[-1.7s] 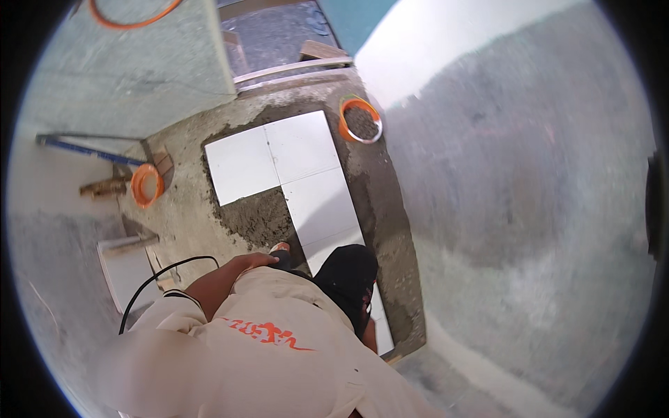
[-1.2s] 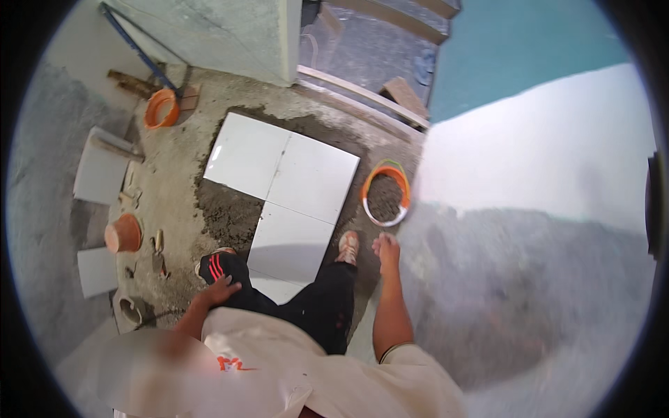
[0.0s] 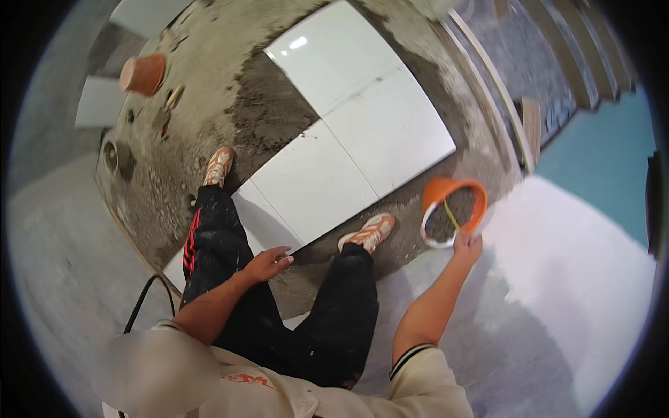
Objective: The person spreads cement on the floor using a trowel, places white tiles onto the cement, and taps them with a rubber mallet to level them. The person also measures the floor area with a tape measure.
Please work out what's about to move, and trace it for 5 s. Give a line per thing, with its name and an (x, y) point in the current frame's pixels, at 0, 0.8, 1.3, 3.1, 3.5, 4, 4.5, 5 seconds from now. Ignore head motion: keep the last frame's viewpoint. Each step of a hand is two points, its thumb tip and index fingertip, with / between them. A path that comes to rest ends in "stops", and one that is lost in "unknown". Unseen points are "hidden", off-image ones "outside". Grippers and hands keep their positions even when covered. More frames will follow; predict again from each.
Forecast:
orange cement bucket with yellow handle: (453, 210) (228, 219) (237, 141) (468, 194) stops
left hand: (287, 261)/(285, 253) (191, 184)/(215, 189) (195, 135)/(192, 137) (93, 193)/(98, 191) (105, 226)/(112, 229) (95, 171)/(106, 175) (93, 64)/(110, 44) outside
right hand: (475, 237)/(469, 234) (271, 238)/(267, 261) (246, 137)/(260, 142) (375, 301)/(380, 300) (192, 198)/(207, 218) (98, 131)/(123, 139) (111, 71)/(130, 73) (97, 41)/(105, 44)

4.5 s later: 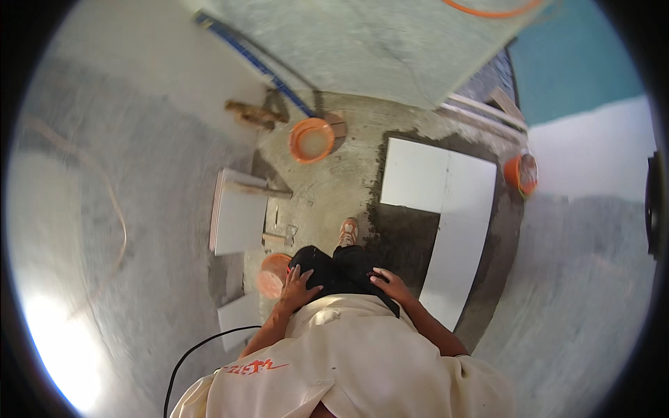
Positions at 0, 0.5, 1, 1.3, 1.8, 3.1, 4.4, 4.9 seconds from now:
black and orange tape measure: (282, 312) (282, 312) (282, 312) (282, 312) (283, 310) hidden (349, 198) (351, 199)
left hand: (322, 290)/(311, 270) (313, 233)/(315, 220) (316, 177)/(314, 169) (324, 198)/(324, 189) (410, 225)/(404, 218) (376, 209)/(380, 208) (347, 193)/(348, 190) (348, 203)/(351, 196)
right hand: (372, 278)/(375, 270) (339, 273)/(350, 270) (293, 255)/(292, 256) (292, 255)/(294, 250) (278, 304)/(278, 305) (330, 306)/(326, 312) (345, 207)/(350, 186) (350, 199)/(349, 198)

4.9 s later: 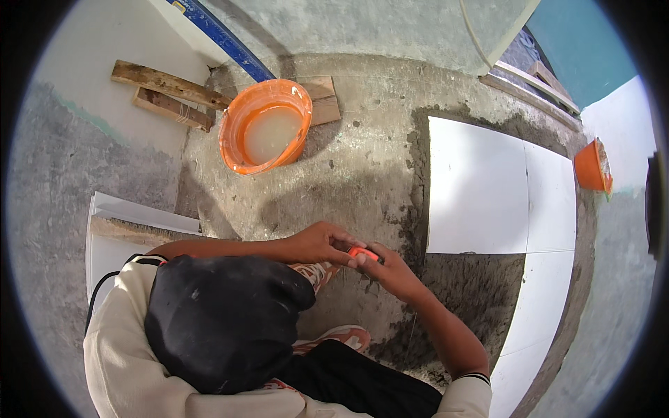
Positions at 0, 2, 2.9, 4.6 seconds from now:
black and orange tape measure: (363, 256) (468, 226) (463, 216) (451, 216)
left hand: (355, 266)/(360, 247) (182, 186)/(188, 184) (207, 191)/(213, 191) (211, 193)/(216, 194)
right hand: (360, 255)/(357, 251) (474, 229)/(473, 216) (463, 222)/(460, 206) (450, 222)/(447, 206)

